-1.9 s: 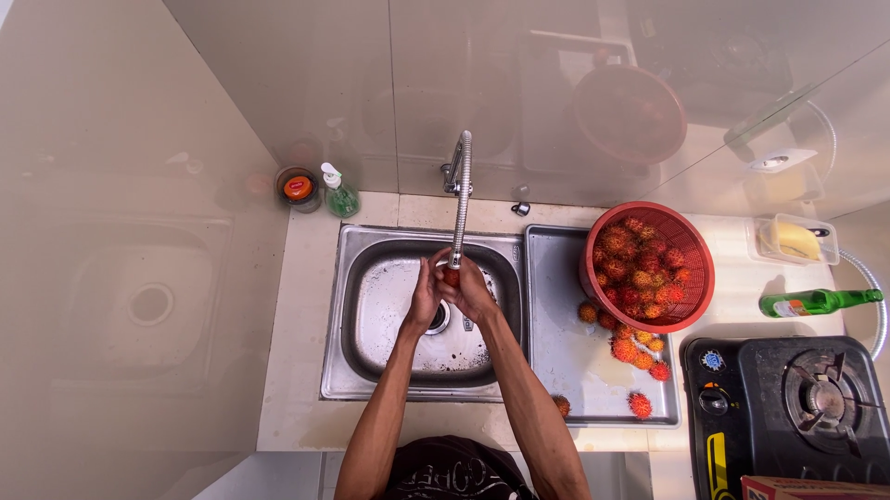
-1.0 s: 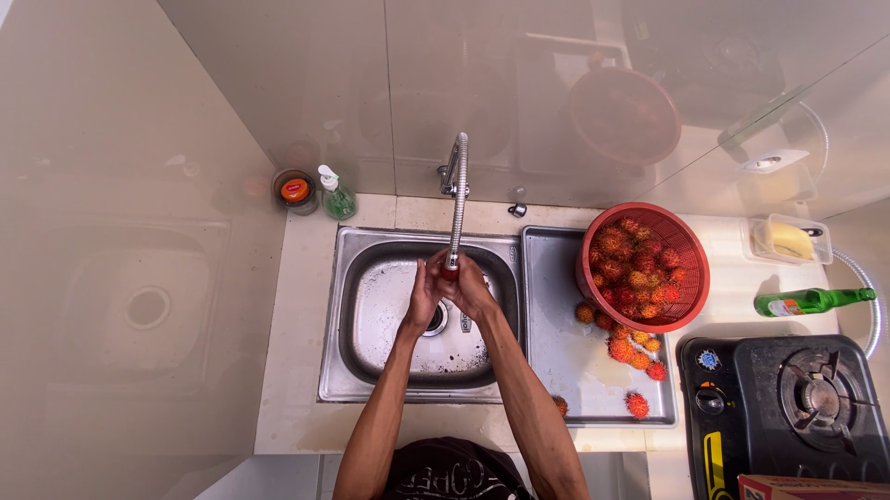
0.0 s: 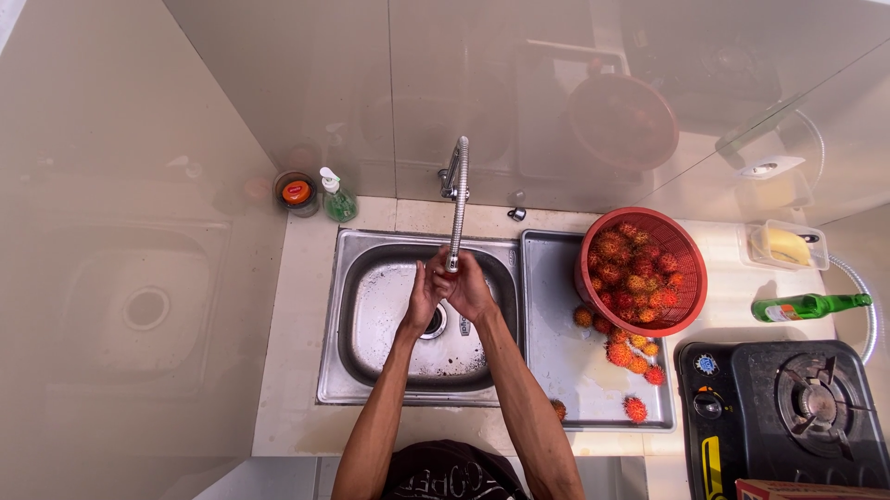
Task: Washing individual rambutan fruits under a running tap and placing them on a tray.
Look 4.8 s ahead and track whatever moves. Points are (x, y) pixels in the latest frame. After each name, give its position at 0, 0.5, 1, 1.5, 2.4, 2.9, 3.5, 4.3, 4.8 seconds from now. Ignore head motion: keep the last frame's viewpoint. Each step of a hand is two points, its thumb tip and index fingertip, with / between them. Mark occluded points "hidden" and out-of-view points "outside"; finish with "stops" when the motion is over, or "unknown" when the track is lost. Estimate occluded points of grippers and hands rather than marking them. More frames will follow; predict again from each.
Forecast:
left hand: (417, 250)/(447, 254) (418, 261)/(440, 273) (433, 270)/(447, 285) (428, 268)/(449, 264) (422, 270)/(444, 265) (423, 274)/(447, 266) (420, 279)/(444, 274) stops
right hand: (450, 254)/(431, 247) (451, 256)/(431, 248) (452, 266)/(439, 256) (449, 252)/(445, 255) (446, 256)/(442, 244) (463, 251)/(442, 263) (452, 248)/(431, 256) (440, 259)/(441, 256) (436, 257)/(438, 256)

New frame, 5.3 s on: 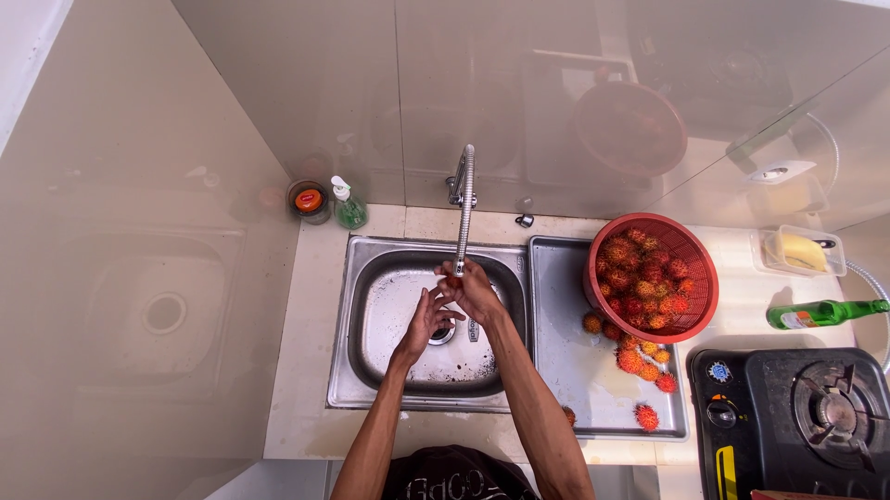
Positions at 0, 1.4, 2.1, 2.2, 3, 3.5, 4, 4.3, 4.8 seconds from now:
red rambutan: (453, 279) (462, 273) (458, 279) (457, 280) (461, 273) (451, 289) (488, 328) (601, 302) hidden
left hand: (424, 287)/(450, 283) (420, 287)/(447, 283) (417, 286)/(444, 281) (416, 286)/(444, 280) (417, 288)/(445, 282) (439, 288)/(450, 275) (469, 327)/(462, 315) (456, 365)/(452, 353) (464, 397)/(455, 382)
right hand: (444, 265)/(445, 263) (439, 270)/(442, 262) (458, 259)/(447, 260) (459, 261)/(442, 266) (462, 264)/(451, 263) (441, 295)/(447, 275) (480, 328)/(486, 321) (591, 306)/(609, 296) (651, 345)/(647, 347)

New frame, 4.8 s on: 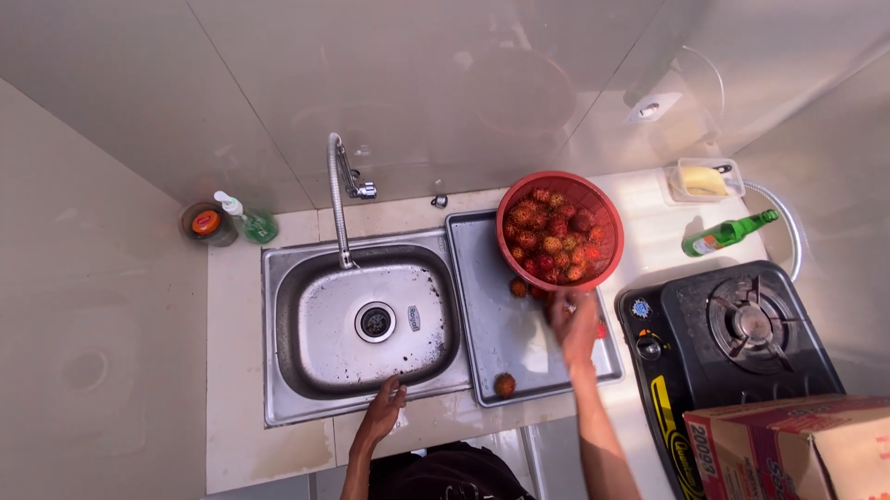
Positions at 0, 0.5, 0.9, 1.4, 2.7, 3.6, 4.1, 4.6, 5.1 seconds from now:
brownish-orange rambutan: (505, 385) (507, 360) (402, 280) (339, 263) (341, 270) (348, 264) stops
left hand: (404, 387)/(397, 374) (395, 386)/(391, 374) (360, 376)/(362, 361) (337, 361)/(343, 351) (337, 349)/(339, 338) stops
right hand: (561, 296)/(557, 298) (502, 367)/(498, 352) (398, 271)/(399, 258) (340, 247)/(347, 254) (347, 253)/(342, 259) (343, 259)/(349, 255) (347, 246)/(350, 260) (335, 261)/(340, 249) (337, 258)/(348, 252)

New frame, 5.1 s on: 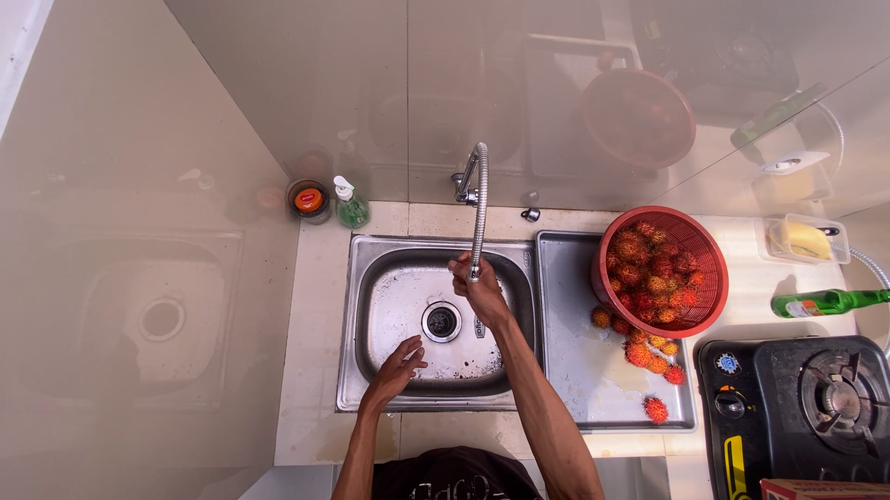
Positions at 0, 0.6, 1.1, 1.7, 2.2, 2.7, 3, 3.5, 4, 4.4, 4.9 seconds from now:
left hand: (422, 350)/(420, 337) (424, 350)/(421, 337) (425, 351)/(422, 338) (424, 353)/(421, 339) (424, 353)/(421, 340) (425, 354)/(421, 341) (425, 354)/(421, 341) (425, 355)/(425, 342) (439, 315)/(438, 296) (463, 273)/(460, 260) (471, 275)/(464, 257)
right hand: (449, 262)/(459, 257) (466, 250)/(452, 256) (455, 256)/(451, 264) (443, 273)/(448, 267) (446, 270)/(460, 262) (449, 269)/(455, 261) (470, 257)/(454, 260) (473, 255)/(450, 262) (475, 262)/(458, 268) (465, 268)/(458, 262) (479, 263)/(477, 250)

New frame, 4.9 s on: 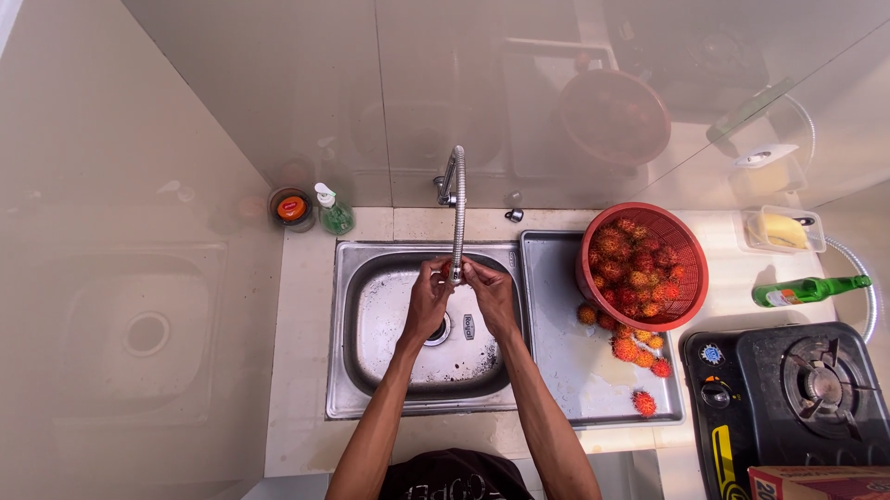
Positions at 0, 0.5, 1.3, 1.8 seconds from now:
brownish-orange rambutan: (448, 271) (455, 281) stops
left hand: (456, 278)/(448, 260) (451, 277)/(452, 264) (447, 275)/(451, 271) (439, 268)/(462, 268)
right hand: (463, 265)/(460, 253) (454, 270)/(448, 258) (453, 270)/(441, 287) (444, 294)/(447, 268)

